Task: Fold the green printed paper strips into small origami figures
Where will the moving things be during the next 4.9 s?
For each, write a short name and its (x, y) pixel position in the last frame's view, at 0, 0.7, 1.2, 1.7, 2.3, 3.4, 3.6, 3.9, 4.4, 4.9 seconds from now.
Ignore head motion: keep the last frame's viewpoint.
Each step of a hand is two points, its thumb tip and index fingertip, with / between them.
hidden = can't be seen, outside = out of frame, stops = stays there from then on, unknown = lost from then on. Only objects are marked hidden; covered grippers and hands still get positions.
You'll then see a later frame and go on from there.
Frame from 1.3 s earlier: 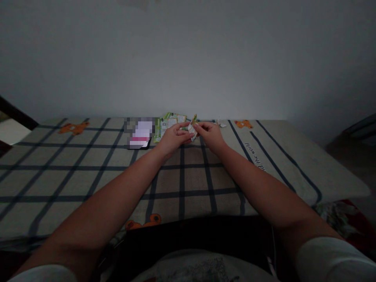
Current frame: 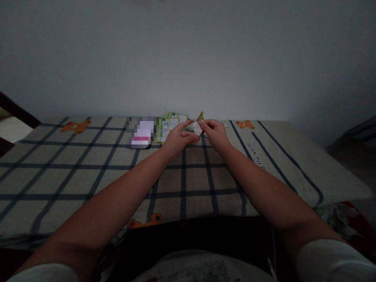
small folded printed paper: (198, 128) (196, 128) (192, 131) (192, 134) (190, 134) (187, 128) (187, 127) (190, 129) (189, 125) (186, 128)
left hand: (199, 136)/(193, 122) (199, 136)/(195, 125) (196, 129)/(190, 132) (195, 129)/(190, 131) (192, 126)/(186, 133) (189, 121)/(185, 131) (189, 121)/(185, 129) (192, 125)/(187, 128) (192, 127)/(191, 126) (189, 124)/(189, 127)
right hand: (197, 122)/(198, 129) (196, 124)/(196, 131) (194, 126)/(193, 129) (192, 129)/(193, 131) (188, 133)/(191, 137) (187, 134)/(188, 136) (187, 134)/(188, 135) (190, 130)/(191, 130) stops

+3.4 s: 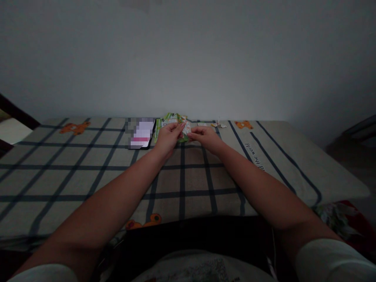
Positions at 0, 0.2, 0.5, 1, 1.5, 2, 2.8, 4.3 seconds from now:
left hand: (188, 122)/(183, 131) (187, 121)/(184, 129) (190, 125)/(186, 128) (191, 128)/(190, 126) (188, 125)/(188, 127) (190, 130)/(190, 129) (195, 136)/(193, 131) (194, 134)/(191, 136)
right hand: (186, 135)/(187, 137) (186, 135)/(187, 135) (188, 131)/(190, 131) (188, 132)/(188, 132) (191, 133)/(187, 130) (192, 133)/(189, 133) (191, 133)/(192, 132) (193, 126)/(194, 130)

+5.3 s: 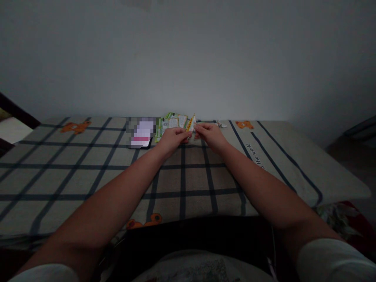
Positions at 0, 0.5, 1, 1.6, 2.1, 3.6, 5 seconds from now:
small folded printed paper: (192, 126) (190, 131) (186, 131) (185, 129) (190, 130) stops
left hand: (194, 133)/(189, 138) (194, 130)/(190, 134) (191, 126)/(186, 133) (190, 124)/(187, 130) (193, 129)/(191, 131) (192, 133)/(188, 137) (194, 131)/(191, 132)
right hand: (193, 127)/(194, 131) (189, 132)/(192, 136) (188, 136)/(189, 140) (187, 136)/(190, 141) (190, 130)/(191, 133) stops

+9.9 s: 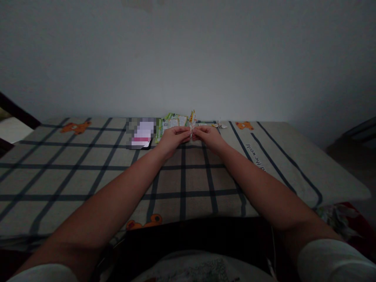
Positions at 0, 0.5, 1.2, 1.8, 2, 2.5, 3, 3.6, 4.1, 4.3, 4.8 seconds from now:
small folded printed paper: (192, 125) (191, 124) (191, 123) (190, 127) (189, 127) (192, 132) (191, 135) stops
left hand: (194, 133)/(192, 131) (193, 131)/(190, 129) (196, 134)/(193, 135) (191, 126)/(190, 128) (192, 126)/(190, 129) (194, 131)/(192, 132) (195, 132)/(191, 134) (196, 136)/(192, 138) (198, 135)/(195, 138) (196, 131)/(194, 136) (193, 132)/(192, 140)

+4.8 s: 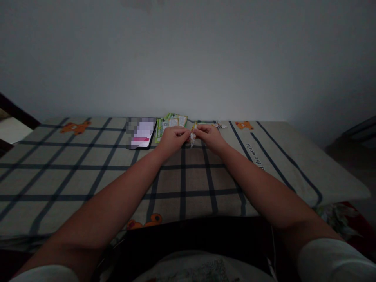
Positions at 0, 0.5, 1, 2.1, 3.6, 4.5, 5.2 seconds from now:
left hand: (193, 132)/(192, 140) (189, 126)/(189, 131) (194, 130)/(190, 131) (193, 131)/(191, 130) (193, 130)/(188, 128) (191, 127)/(189, 126) (191, 128)/(188, 130)

